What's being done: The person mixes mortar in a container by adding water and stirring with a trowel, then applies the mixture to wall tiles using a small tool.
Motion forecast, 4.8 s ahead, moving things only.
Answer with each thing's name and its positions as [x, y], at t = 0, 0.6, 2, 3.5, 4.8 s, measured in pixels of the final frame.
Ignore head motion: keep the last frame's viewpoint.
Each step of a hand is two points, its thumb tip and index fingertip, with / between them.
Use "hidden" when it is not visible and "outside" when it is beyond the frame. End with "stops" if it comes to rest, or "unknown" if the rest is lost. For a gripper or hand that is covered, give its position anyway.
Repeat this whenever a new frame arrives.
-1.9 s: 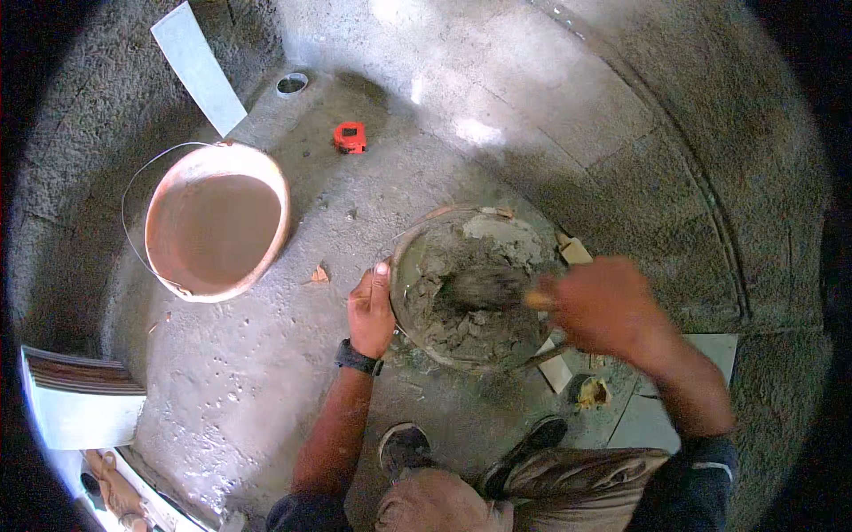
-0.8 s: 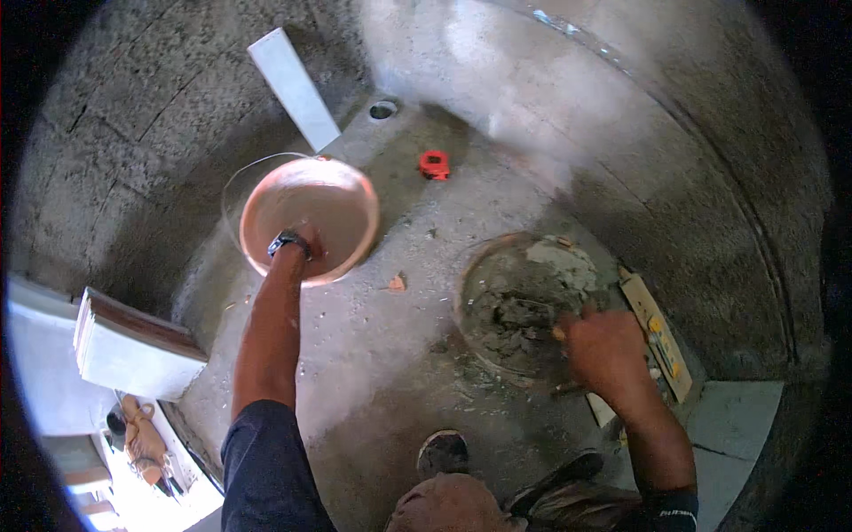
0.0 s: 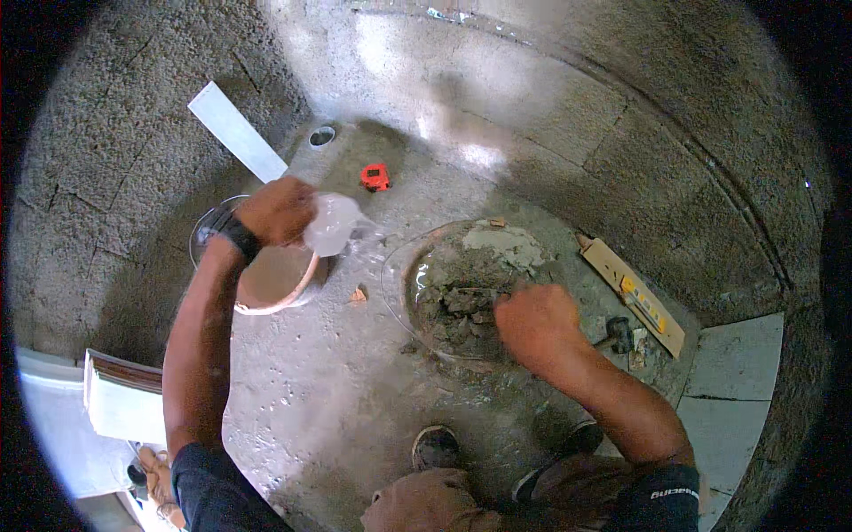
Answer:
wooden-handled trowel: [479, 303] [465, 302] [500, 304] [488, 302] [517, 269]
clear plastic cup: [333, 223] [460, 243] hidden [344, 227] [289, 255]
left hand: [311, 219]/[302, 223] [439, 229]/[423, 230] [482, 180]/[469, 184] [343, 226]/[360, 219] [283, 243]/[280, 253]
right hand: [516, 321]/[518, 318] [496, 329]/[495, 325] [473, 250]/[471, 260] [511, 320]/[516, 305] [544, 285]/[557, 276]

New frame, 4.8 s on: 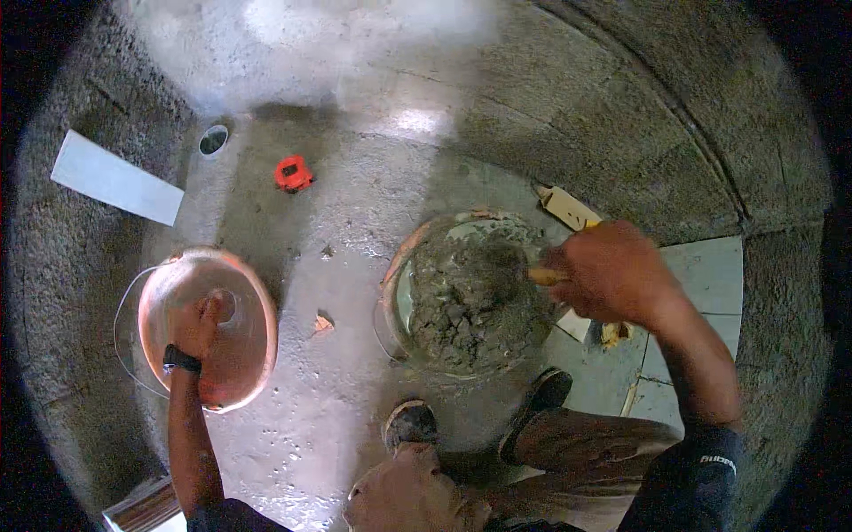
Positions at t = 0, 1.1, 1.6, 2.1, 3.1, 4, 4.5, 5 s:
wooden-handled trowel: [520, 270] [554, 282] [484, 296] [478, 307] [483, 296] [502, 288] [500, 294] [490, 300]
clear plastic cup: [226, 309] [232, 308] [232, 312] [224, 311] [428, 214] [500, 204] [520, 182] [208, 277]
left hand: [215, 300]/[215, 309] [216, 316]/[229, 278] [210, 286]/[233, 298] [210, 285]/[224, 293] [454, 172]/[409, 197] [514, 230]/[480, 153] [514, 239]/[528, 147] [204, 252]/[177, 218]
right hand: [561, 289]/[569, 274] [624, 355]/[623, 317] [515, 337]/[512, 308] [513, 358]/[507, 319] [501, 347]/[504, 321] [495, 347]/[504, 333] [496, 344]/[505, 331] [500, 343]/[510, 325]

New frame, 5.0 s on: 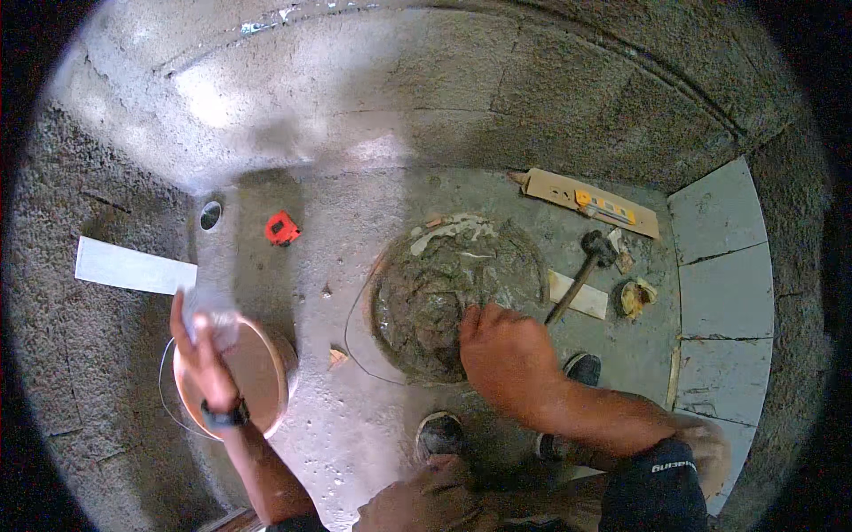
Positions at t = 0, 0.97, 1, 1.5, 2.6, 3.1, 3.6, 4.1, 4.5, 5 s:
wooden-handled trowel: [461, 303] [463, 292] [467, 294] [475, 271] [505, 282] [505, 282] [505, 282] [505, 282] [505, 282] [491, 293]
clear plastic cup: [217, 332] [243, 375] [242, 376] [235, 369] hidden hidden [231, 397] stops
small flat scraper: [620, 250] [620, 250] [620, 250] hidden [607, 245] [640, 233] [552, 307] [512, 333] [518, 337] [525, 337]
left hand: [202, 314]/[181, 292] [262, 379]/[217, 360] [262, 379]/[217, 360] [256, 372]/[213, 354] [233, 382]/[218, 364] [286, 386]/[242, 355] [472, 415]/[404, 354] [441, 424]/[389, 380] [490, 381]/[487, 323] [469, 305]/[468, 284]
right hand: [480, 343]/[487, 323] [487, 317]/[496, 287] [492, 316]/[497, 283] [508, 280]/[505, 240] [621, 265]/[629, 264] [639, 250]/[644, 240] [579, 313]/[575, 289] [524, 335]/[520, 324] [539, 337]/[524, 322] [563, 335]/[547, 317]

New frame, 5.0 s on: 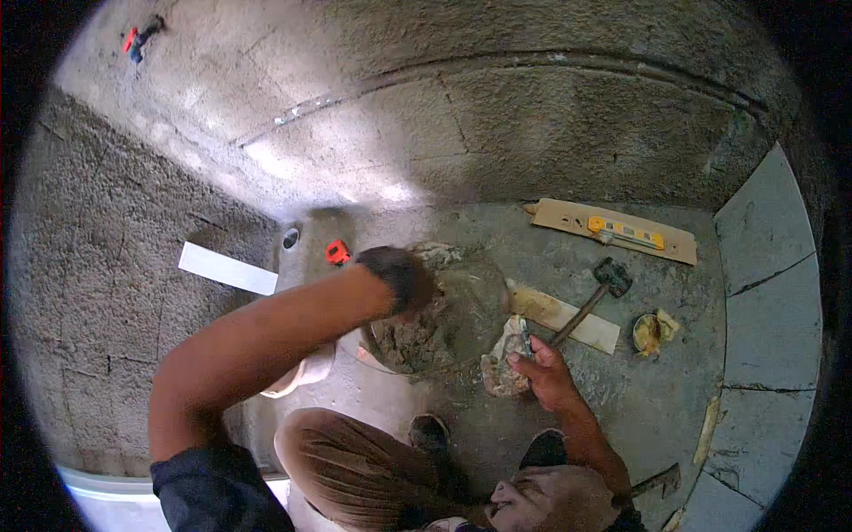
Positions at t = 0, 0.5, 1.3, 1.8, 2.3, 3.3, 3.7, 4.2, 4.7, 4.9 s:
wooden-handled trowel: [400, 297] [377, 302] [364, 348] [349, 344] [372, 351] [372, 325] [373, 329] [391, 339] stops
small flat scraper: [507, 358] [510, 354] [507, 361] [487, 344] [459, 287] [452, 333] [454, 297] [484, 296] [431, 329] [426, 329]
left hand: [408, 310]/[419, 296] [340, 314]/[350, 303] [340, 379]/[338, 382] [296, 380]/[324, 393] [324, 393]/[349, 396] [358, 363]/[372, 374] [370, 377]/[375, 381] [388, 406]/[383, 389] [381, 395]/[380, 388] [382, 390]/[377, 388]
right hand: [513, 354]/[509, 337] [514, 350]/[511, 333] [512, 358]/[507, 342] [492, 347]/[489, 329] [448, 299]/[448, 290] [456, 340]/[450, 327] [462, 327]/[467, 312] [486, 304]/[481, 288] [463, 331]/[442, 319] [458, 327]/[437, 319]

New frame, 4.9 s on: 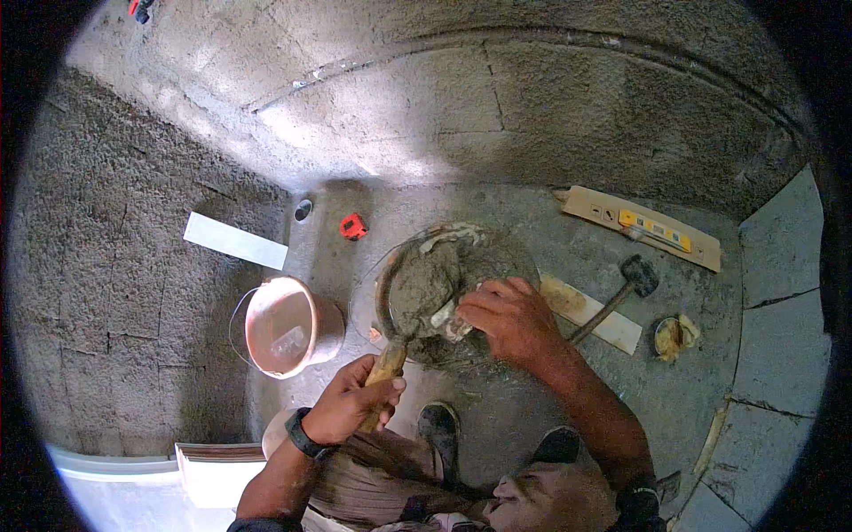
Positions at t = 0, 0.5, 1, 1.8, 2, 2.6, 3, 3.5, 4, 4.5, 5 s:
wooden-handled trowel: [406, 329] [384, 304] [410, 329] [393, 310] [387, 293] [398, 280] [401, 237] [406, 235] [404, 301] [423, 312] [409, 309]
small flat scraper: [453, 318] [487, 308] [456, 294] [459, 294] [486, 298] [632, 307] hidden hidden [759, 387] [488, 278] [468, 285]
left hand: [402, 384]/[396, 381] [388, 363]/[382, 356] [405, 383]/[400, 375] [397, 369]/[391, 365] [388, 359]/[379, 359] [364, 352]/[364, 365] [356, 346]/[363, 358] [359, 348]/[365, 362] [369, 351]/[381, 350] [414, 377]/[409, 368] [407, 359]/[404, 361]
right hand: [486, 318]/[465, 309] [497, 309]/[486, 303] [494, 300]/[482, 287] [486, 312]/[473, 305] [497, 295]/[486, 286] [641, 317]/[641, 292] unknown

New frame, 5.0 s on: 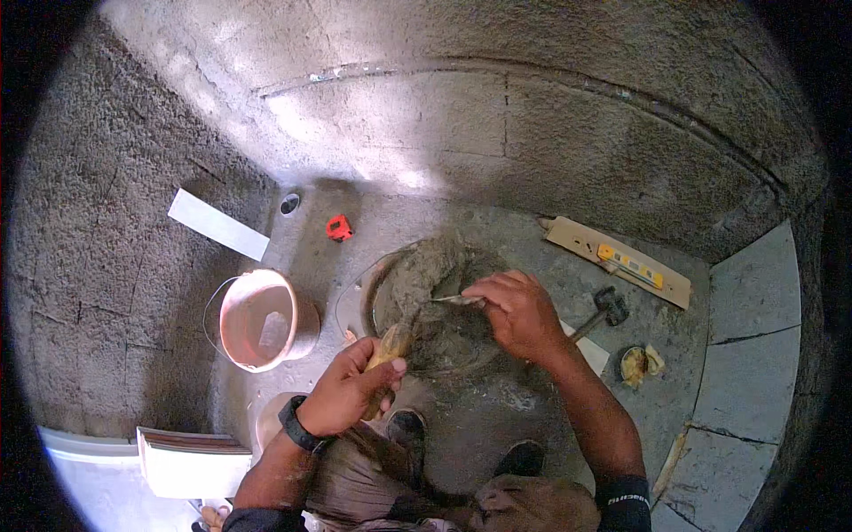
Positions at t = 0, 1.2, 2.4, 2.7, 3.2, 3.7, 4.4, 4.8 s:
wooden-handled trowel: [406, 317] [409, 309] [401, 316] [375, 274] [431, 269] [424, 257] [399, 274] [439, 320]
small flat scraper: [459, 299] [460, 324] [482, 348] [646, 333] [790, 398] [786, 404] [755, 488] [557, 357]
left hand: [401, 364]/[396, 366] [415, 371]/[403, 366] [388, 370]/[384, 362] [340, 342]/[359, 356] [367, 348]/[378, 353] [364, 346]/[364, 363] [371, 339]/[379, 358] [427, 380]/[420, 370]
right hand: [491, 305]/[473, 295] [462, 327]/[456, 312] [494, 349]/[484, 331] [642, 350]/[646, 328] [780, 417]/[795, 402] [774, 427]/[787, 411] [740, 502]/[756, 487] [589, 368]/[573, 351]

